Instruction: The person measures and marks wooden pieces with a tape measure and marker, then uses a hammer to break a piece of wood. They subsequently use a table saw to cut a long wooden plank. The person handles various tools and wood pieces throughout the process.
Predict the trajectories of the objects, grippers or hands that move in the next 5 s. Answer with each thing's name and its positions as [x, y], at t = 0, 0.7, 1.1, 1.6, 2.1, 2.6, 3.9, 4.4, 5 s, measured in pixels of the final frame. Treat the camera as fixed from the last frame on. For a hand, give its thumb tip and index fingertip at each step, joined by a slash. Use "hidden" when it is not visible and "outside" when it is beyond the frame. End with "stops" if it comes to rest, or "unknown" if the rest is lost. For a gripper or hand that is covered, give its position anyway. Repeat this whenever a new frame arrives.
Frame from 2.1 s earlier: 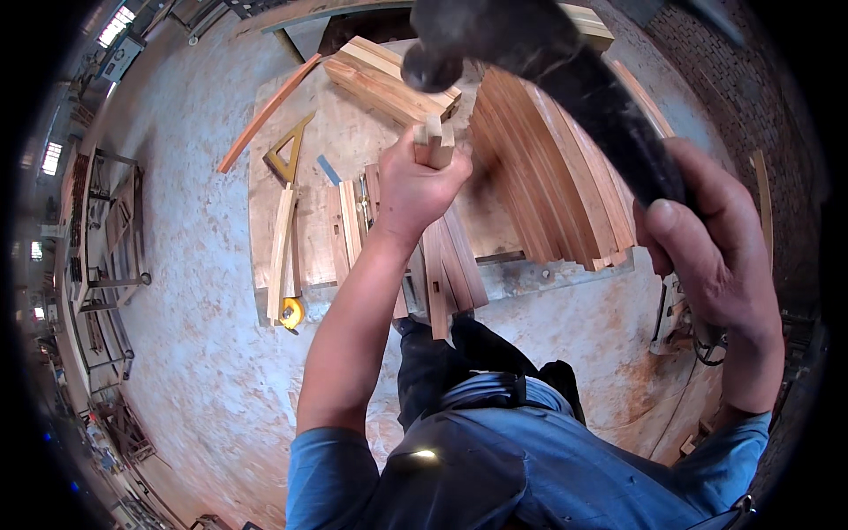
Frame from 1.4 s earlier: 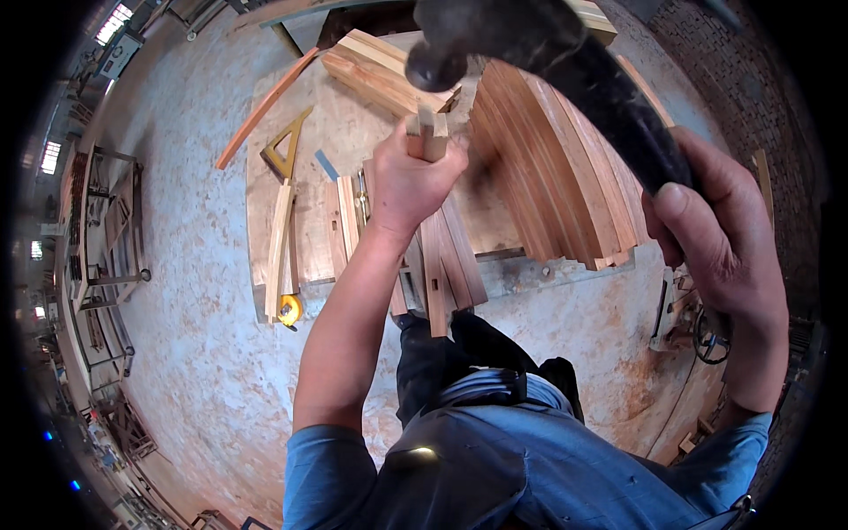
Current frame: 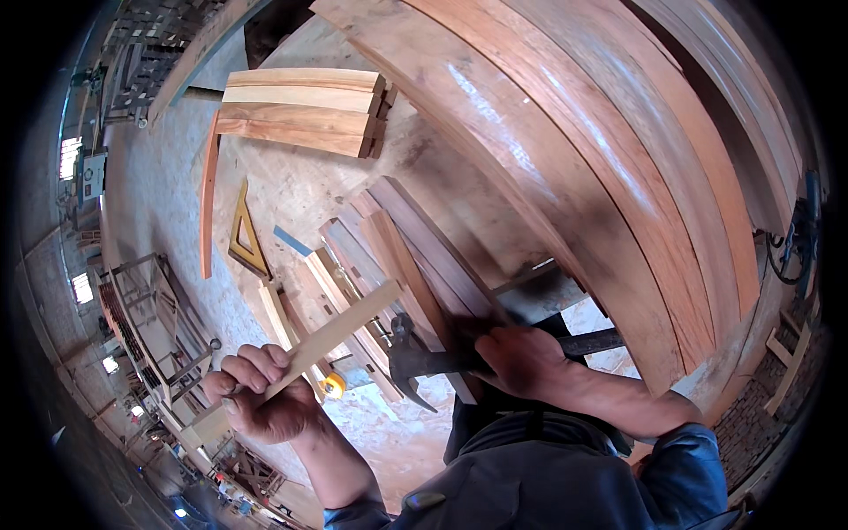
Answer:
black claw hammer: [477, 358] [443, 366] [448, 362] [493, 242] [494, 211] [477, 255] stops
pale wooden slat with tenon ends: [305, 355] [291, 353] [191, 400] [384, 430] [385, 403] [334, 361] [340, 328] stops
yellow tape measure: [334, 386] [334, 386] [334, 386] [334, 386] [334, 386] hidden [347, 370] [402, 445] [355, 425]
left hand: [226, 401]/[230, 385] [308, 315]/[286, 311] [147, 376]/[153, 370] [325, 392]/[344, 392] [393, 404]/[391, 394] [342, 367]/[329, 351] [356, 369]/[339, 375] [403, 459]/[404, 426] [360, 420]/[360, 414]
right hand: [478, 374]/[490, 354] [459, 364]/[453, 344] [461, 363]/[455, 344] [497, 258]/[509, 242] [487, 204]/[496, 189] [485, 231]/[495, 197] [446, 397]/[447, 382] [409, 447]/[415, 437] [430, 353]/[440, 357]

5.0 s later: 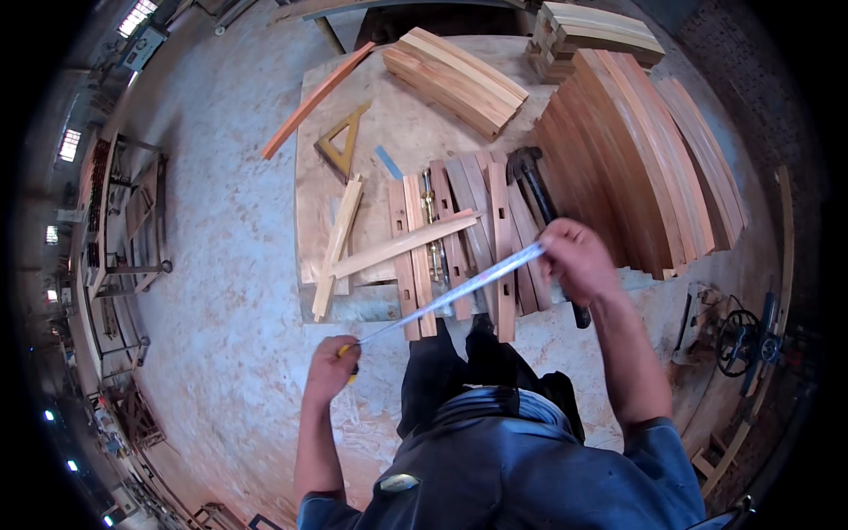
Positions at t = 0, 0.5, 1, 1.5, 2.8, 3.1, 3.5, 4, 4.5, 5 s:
yellow tape measure: [348, 360] [308, 345] [323, 317] [332, 313] [322, 304] [294, 316] [282, 317] [286, 315] [292, 304] [301, 302]
black marker pen: hidden hidden hidden hidden [455, 284] [467, 289] [489, 271] [498, 255] [506, 216] [476, 221]
left hand: [361, 353]/[361, 348] [308, 315]/[317, 318] [324, 287]/[331, 282] [329, 279]/[339, 278] [318, 269]/[326, 267] [310, 290]/[309, 299] [300, 295]/[300, 302] [303, 293]/[305, 298] [318, 278]/[315, 285] [329, 274]/[329, 281]
right hand: [536, 242]/[534, 254] [430, 210]/[436, 195] [428, 251]/[417, 236] [433, 247]/[430, 230] [447, 305]/[450, 304] [456, 301]/[460, 304] [470, 279]/[469, 281] [477, 261]/[474, 269] [478, 208]/[470, 220] [448, 216]/[453, 213]

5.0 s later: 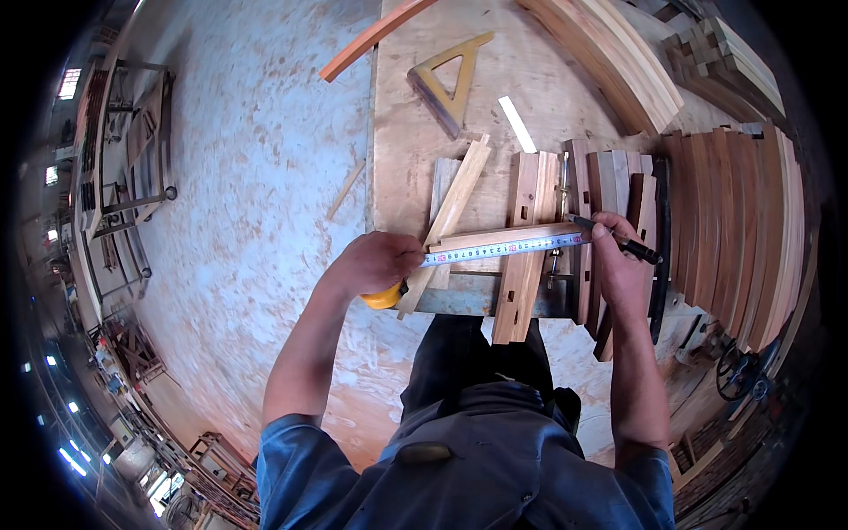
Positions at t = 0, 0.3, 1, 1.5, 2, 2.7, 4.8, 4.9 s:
black marker pen: [623, 242] [629, 239] [639, 233] [627, 230] [608, 234] [618, 228] stops
right hand: [595, 226]/[593, 218] [609, 222]/[605, 216] [622, 216]/[616, 216] [615, 216]/[608, 217] [581, 222]/[578, 224] [586, 214]/[584, 219] stops

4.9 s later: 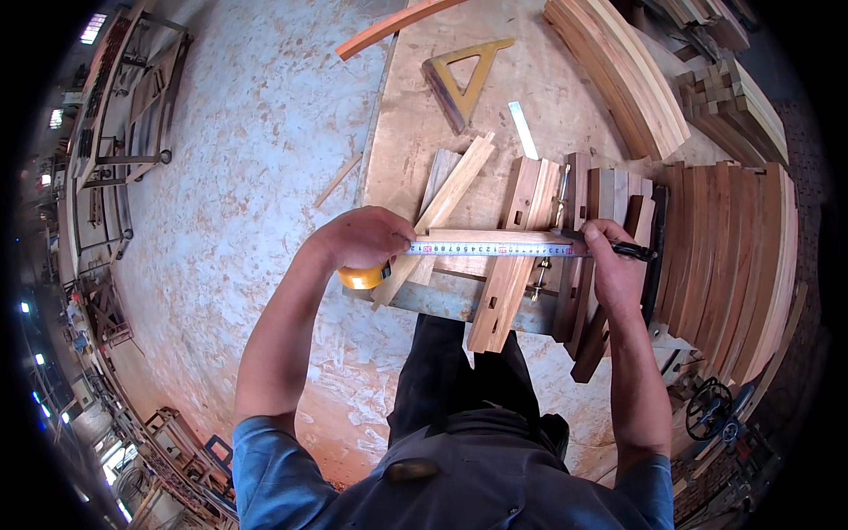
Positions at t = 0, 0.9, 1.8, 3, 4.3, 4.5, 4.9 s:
black marker pen: [615, 246] [608, 244] [612, 245] [590, 247] stops
right hand: [586, 228]/[580, 229] [576, 228]/[571, 232] [572, 228]/[570, 234] [545, 242]/[550, 243] stops

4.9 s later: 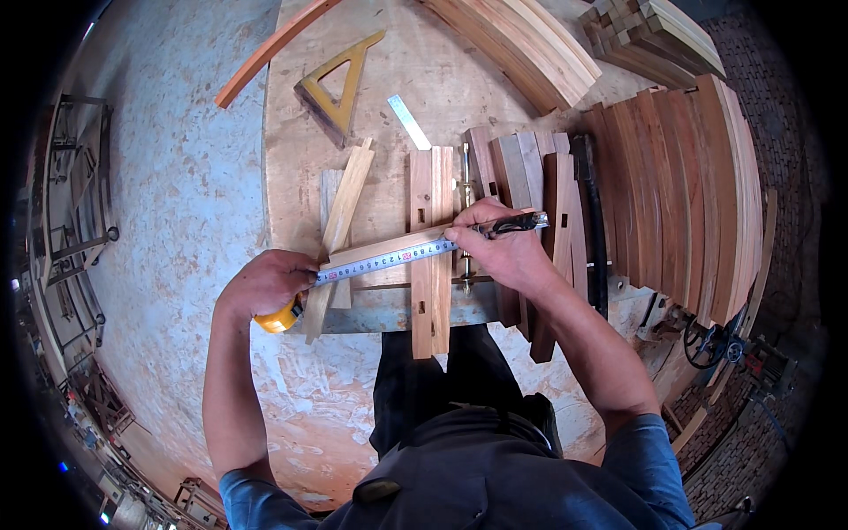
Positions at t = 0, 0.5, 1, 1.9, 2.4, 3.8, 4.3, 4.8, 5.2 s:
yellow tape measure: [277, 318] [277, 317] [302, 342] [553, 298] [564, 258] [565, 220] [565, 222] [563, 217] [562, 214]
black marker pen: [506, 225] [505, 225] [645, 246] [613, 240] [608, 228] [486, 190] [483, 192] stops
left hand: [309, 282]/[318, 280] [310, 281]/[318, 280] [315, 294]/[322, 293] [518, 282]/[514, 276] [530, 247]/[533, 233] [504, 232]/[526, 217] stops
right hand: [451, 236]/[459, 233] [451, 236]/[459, 233] [632, 233]/[617, 224] [583, 221]/[574, 225] [580, 212]/[571, 215] [444, 197]/[449, 208] [441, 203]/[446, 213] stops

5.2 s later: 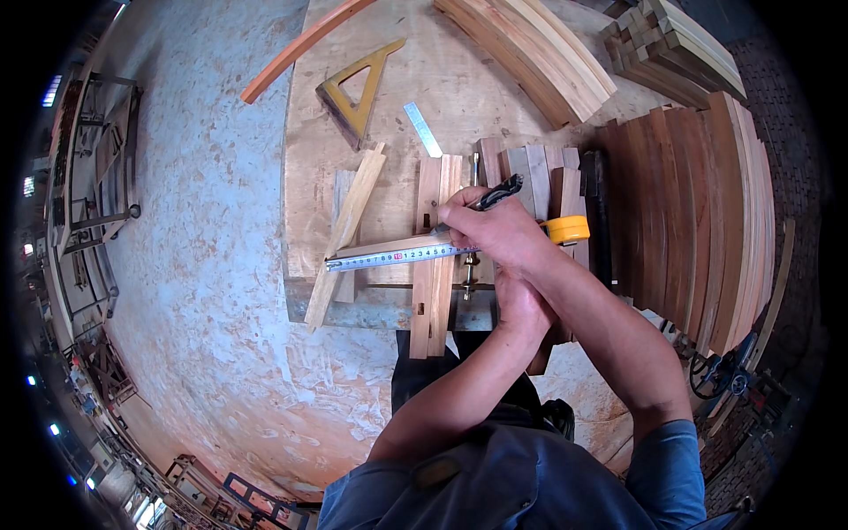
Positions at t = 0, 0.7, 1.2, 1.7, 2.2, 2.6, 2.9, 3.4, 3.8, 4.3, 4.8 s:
yellow tape measure: [567, 229] [567, 229] [567, 230] [566, 231] [566, 231] [567, 232] [567, 232] [567, 231] [584, 240] [318, 348] [331, 218]
black marker pen: [482, 201] [482, 203] [483, 205] [482, 205] [480, 206] [479, 207] [479, 206] [479, 206] [526, 206] [616, 292] [552, 360]
left hand: [507, 243]/[530, 234] [513, 242]/[533, 236] [512, 241]/[531, 237] [515, 242]/[532, 241] [513, 243]/[530, 237] [513, 243]/[532, 239] [512, 242]/[531, 238] [515, 242]/[530, 237] [519, 250]/[528, 245] [297, 299]/[315, 297] [333, 157]/[323, 147]
right hand: [443, 212]/[449, 224] [441, 217]/[450, 227] [443, 222]/[453, 229] [444, 226]/[456, 229] [442, 228]/[454, 231] [443, 228]/[455, 231] [443, 228]/[455, 231] [443, 228]/[453, 231] [476, 209]/[477, 212] [588, 278]/[584, 285] [530, 343]/[528, 351]

